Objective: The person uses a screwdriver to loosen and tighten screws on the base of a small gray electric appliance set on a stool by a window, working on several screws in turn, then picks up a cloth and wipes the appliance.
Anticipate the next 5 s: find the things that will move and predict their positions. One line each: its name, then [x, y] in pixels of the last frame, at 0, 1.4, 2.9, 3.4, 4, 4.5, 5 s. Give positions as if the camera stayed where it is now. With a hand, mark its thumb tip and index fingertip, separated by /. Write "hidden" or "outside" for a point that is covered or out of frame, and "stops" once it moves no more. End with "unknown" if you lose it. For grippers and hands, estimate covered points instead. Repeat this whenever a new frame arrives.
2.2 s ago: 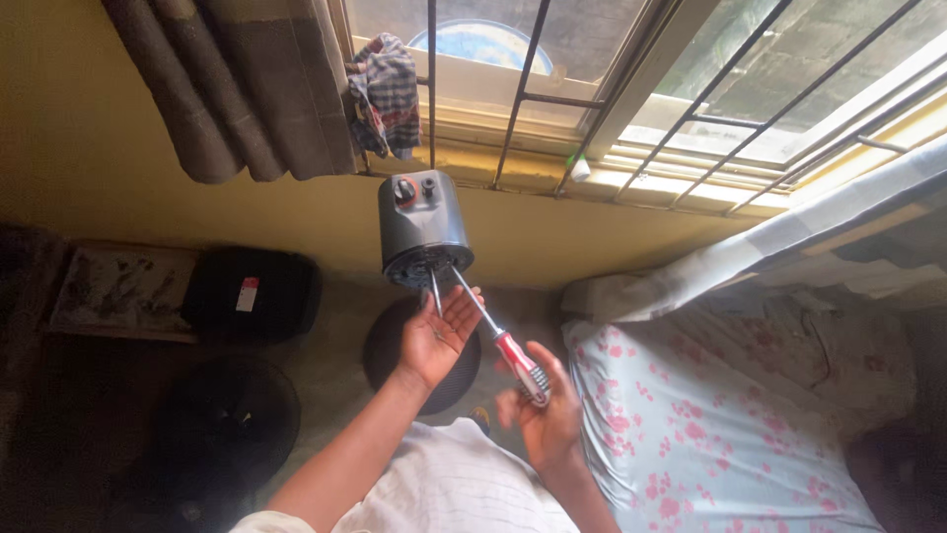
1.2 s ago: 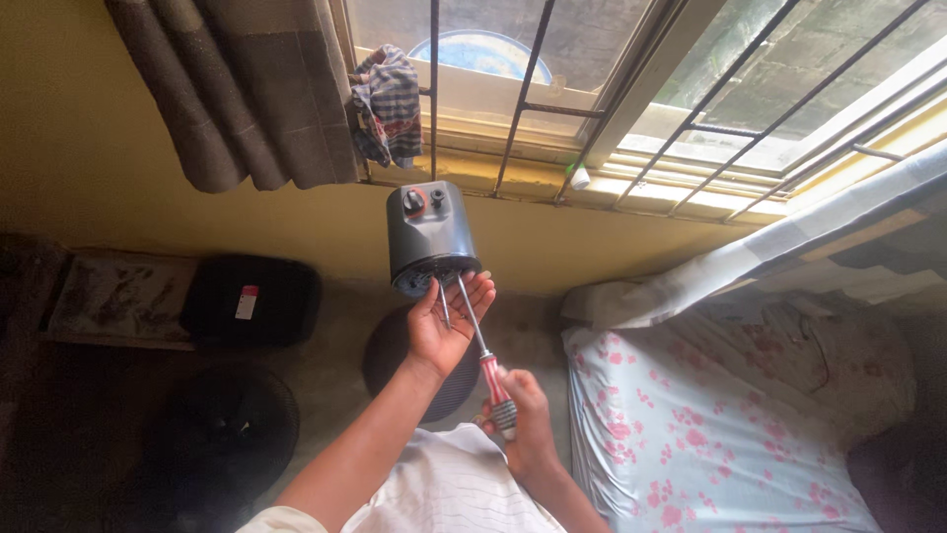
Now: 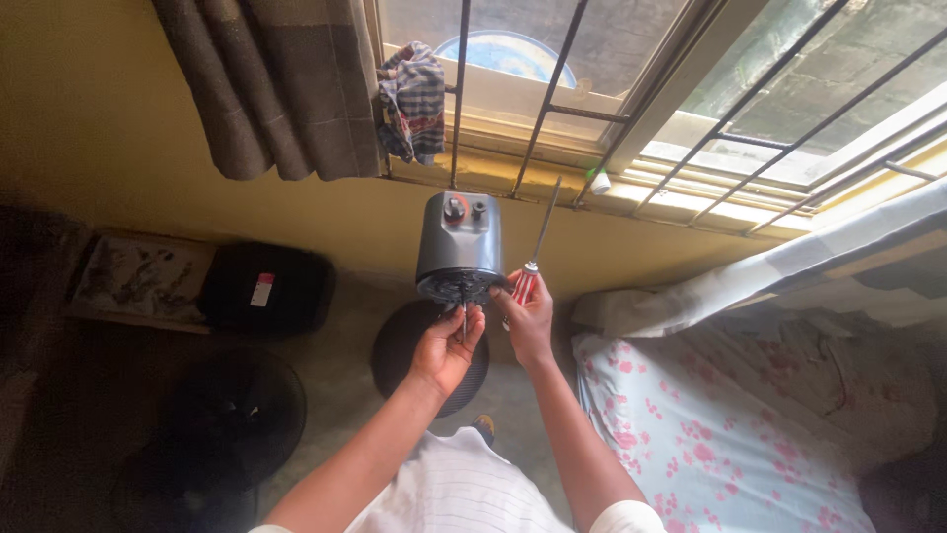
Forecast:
red and white handled screwdriver: [530, 269] [535, 280] [508, 371] [503, 366] [489, 356] [489, 361] [500, 352]
gray fan motor housing: [460, 247] [479, 250] [466, 228] stops
bunch of small screws: hidden hidden [454, 330] [449, 347] [451, 356] [453, 364] [442, 363]
left hand: [457, 311]/[463, 308] [464, 315]/[467, 311] [459, 293]/[475, 287] [460, 312]/[476, 308] [480, 329]/[503, 337] [468, 328]/[480, 320] [468, 340]/[484, 312]
right hand: [494, 291]/[509, 284] [508, 295]/[522, 296] [517, 384]/[499, 379] [520, 383]/[495, 368] [499, 389]/[492, 376] [506, 387]/[476, 370] [523, 375]/[503, 363]

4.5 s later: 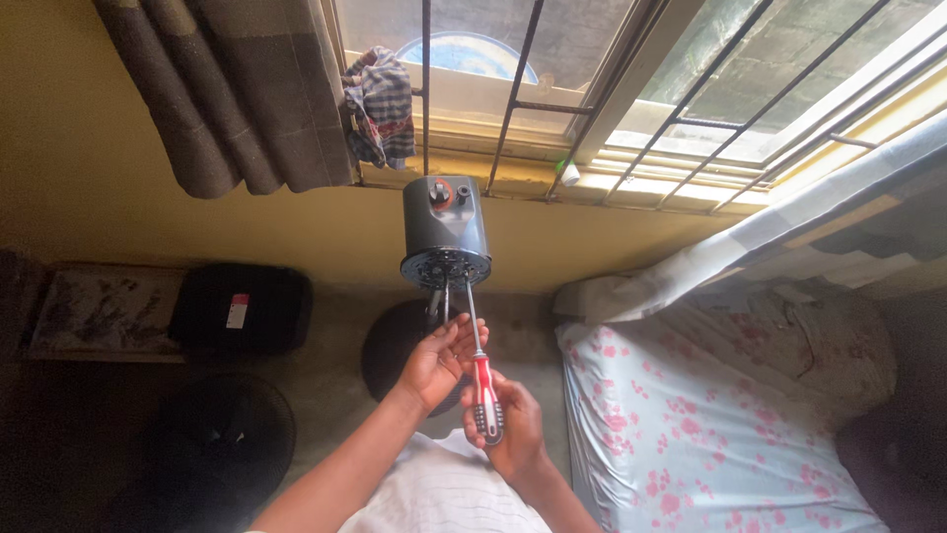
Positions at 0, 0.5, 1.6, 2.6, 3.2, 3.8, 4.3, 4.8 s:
red and white handled screwdriver: [479, 358] [489, 349] [473, 353] [472, 355] [462, 352] [448, 352] [454, 356] [456, 360]
bunch of small screws: [442, 366] [432, 366] [489, 339] hidden [490, 351] stops
left hand: [454, 328]/[466, 319] [455, 339]/[469, 311] [482, 297]/[521, 308] [473, 291]/[524, 315] [470, 292]/[517, 298] [464, 297]/[504, 278] [468, 303]/[501, 278] [470, 309]/[502, 284]
right hand: [498, 382]/[467, 369] [514, 368]/[492, 359] [534, 349]/[514, 335] [505, 318]/[494, 306] [503, 322]/[480, 308] [489, 329]/[478, 312] [485, 323]/[472, 314] [488, 334]/[474, 327]

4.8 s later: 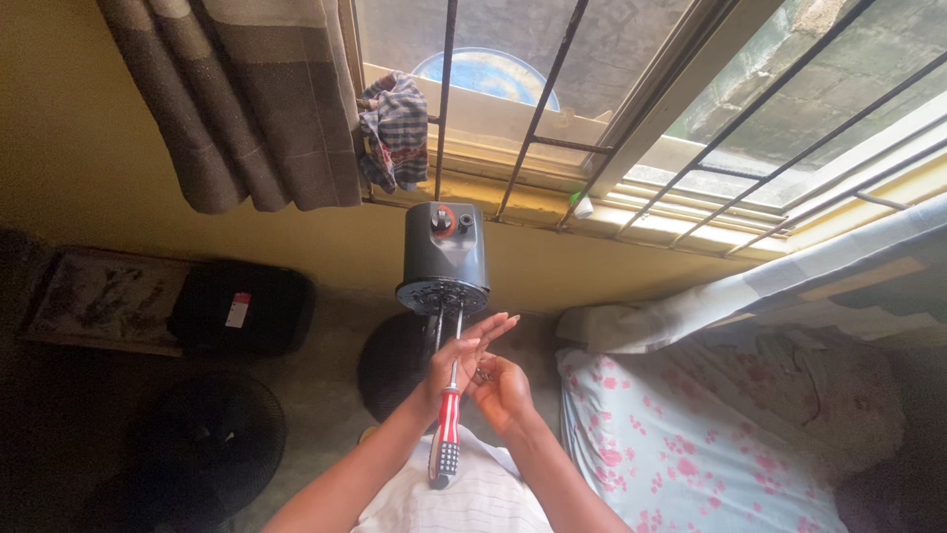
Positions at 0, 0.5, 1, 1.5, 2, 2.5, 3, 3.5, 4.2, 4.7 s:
red and white handled screwdriver: [451, 392] [446, 400] [441, 409] [437, 407] [436, 405] [437, 410] [470, 391] [475, 387] [482, 376] [470, 378]
left hand: [470, 342]/[505, 316] [465, 343]/[503, 338] [457, 359]/[491, 354] [450, 368]/[486, 366] [450, 365]/[485, 361] [453, 356]/[469, 340] [470, 331]/[484, 312] [436, 346]/[458, 334] [476, 364]/[476, 367] [471, 348]/[479, 361]
right hand: [487, 362]/[473, 353] [529, 281]/[521, 287] [521, 201]/[516, 200] [522, 202]/[521, 199] [529, 205]/[524, 199] [525, 324]/[523, 320] [479, 413]/[464, 411] [473, 408]/[473, 406] [470, 409]/[491, 404] [481, 412]/[461, 411]

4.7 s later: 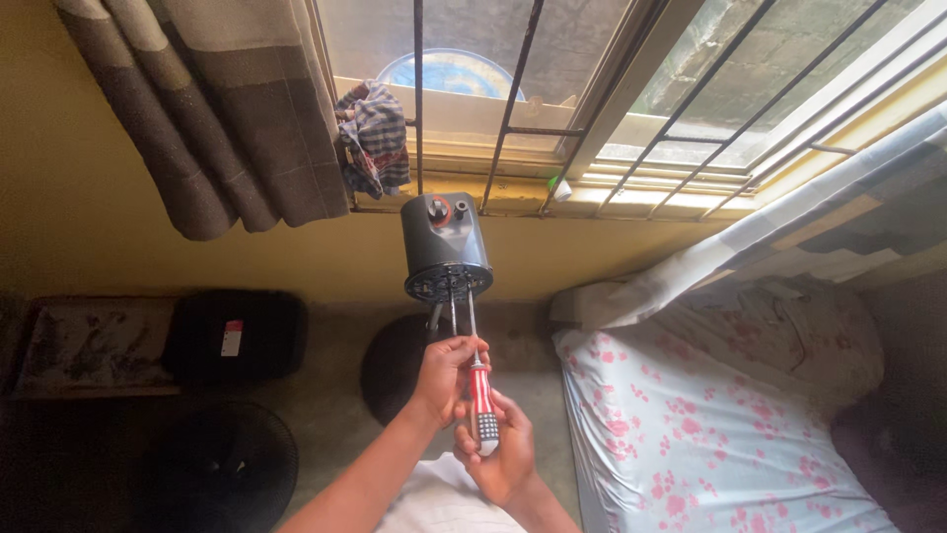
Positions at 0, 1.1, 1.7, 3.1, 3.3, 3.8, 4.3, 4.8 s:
red and white handled screwdriver: [478, 367] [483, 358] [489, 363] [499, 373] [501, 371] [490, 368] [497, 360] [487, 357]
left hand: [475, 339]/[484, 350] [479, 336]/[489, 343] [475, 343]/[481, 351] [456, 290]/[460, 274] [460, 293]/[465, 276] [459, 281]/[462, 273] [460, 284]/[444, 270] [488, 354]/[492, 363]
right hand: [493, 397]/[473, 400] [490, 391]/[506, 368] [509, 385]/[495, 360] [517, 410]/[511, 386] [554, 411]/[535, 399] [509, 393]/[488, 381] [507, 386]/[508, 371] [488, 392]/[496, 377]

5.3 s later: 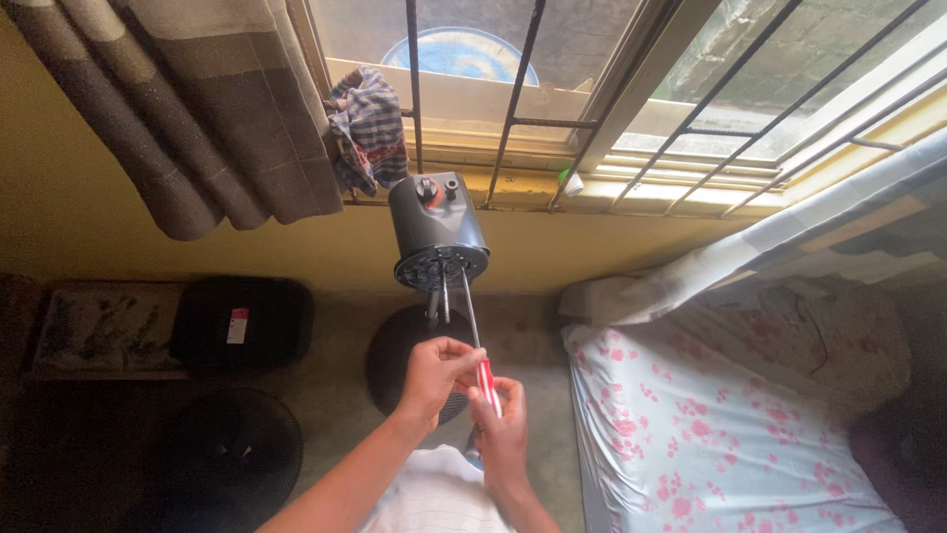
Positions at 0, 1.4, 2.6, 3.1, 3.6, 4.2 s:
red and white handled screwdriver: [481, 357] [489, 356] [478, 374] [479, 374] [481, 378] [489, 370]
left hand: [483, 353]/[479, 354] [480, 351]/[498, 351] [471, 350]/[484, 358] [473, 356]/[488, 354] stops
right hand: [478, 391]/[486, 388] [522, 397]/[505, 385] [498, 409]/[474, 407] [490, 416]/[469, 401] [468, 429]/[486, 373] [505, 410]/[503, 393]

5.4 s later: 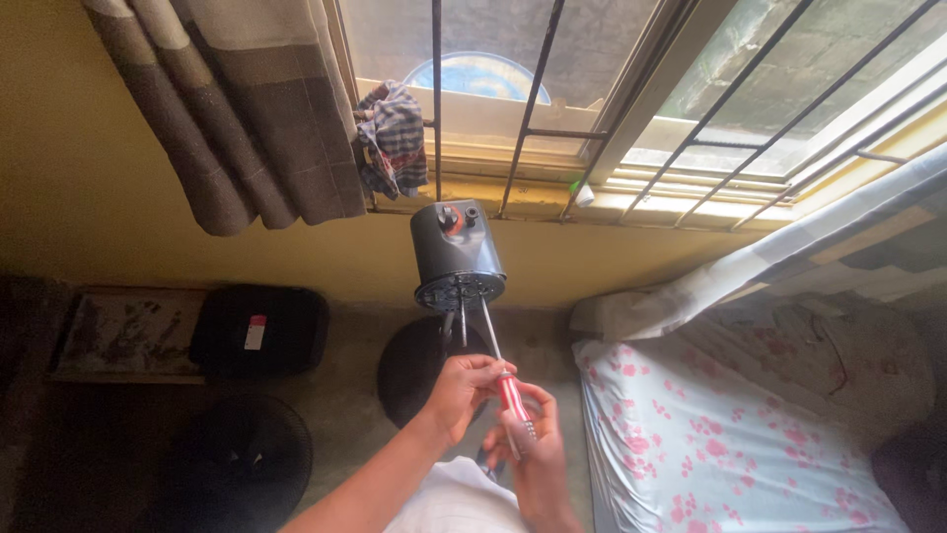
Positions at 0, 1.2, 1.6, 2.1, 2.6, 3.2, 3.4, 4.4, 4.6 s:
red and white handled screwdriver: [505, 375] [498, 374] [499, 374] [493, 378] [503, 398] [523, 288] [522, 300] [518, 310] [533, 304]
gray fan motor housing: [456, 255] [456, 255] [456, 255] [456, 255] [456, 261] [461, 266] [467, 269] [483, 275] [480, 272]
left hand: [502, 362]/[512, 370] [501, 362]/[506, 363] [499, 364]/[509, 355] [489, 361]/[502, 351] [459, 330]/[464, 325] [465, 323]/[477, 330] [469, 330]/[479, 338] [468, 330]/[463, 337] [462, 325]/[444, 312]
right hand: [511, 416]/[519, 391] [491, 411]/[517, 381] [487, 420]/[514, 382] [511, 414]/[499, 396] [509, 444]/[528, 402] [496, 311]/[505, 301] [494, 319]/[502, 317] [500, 328]/[505, 325] [507, 320]/[521, 318]

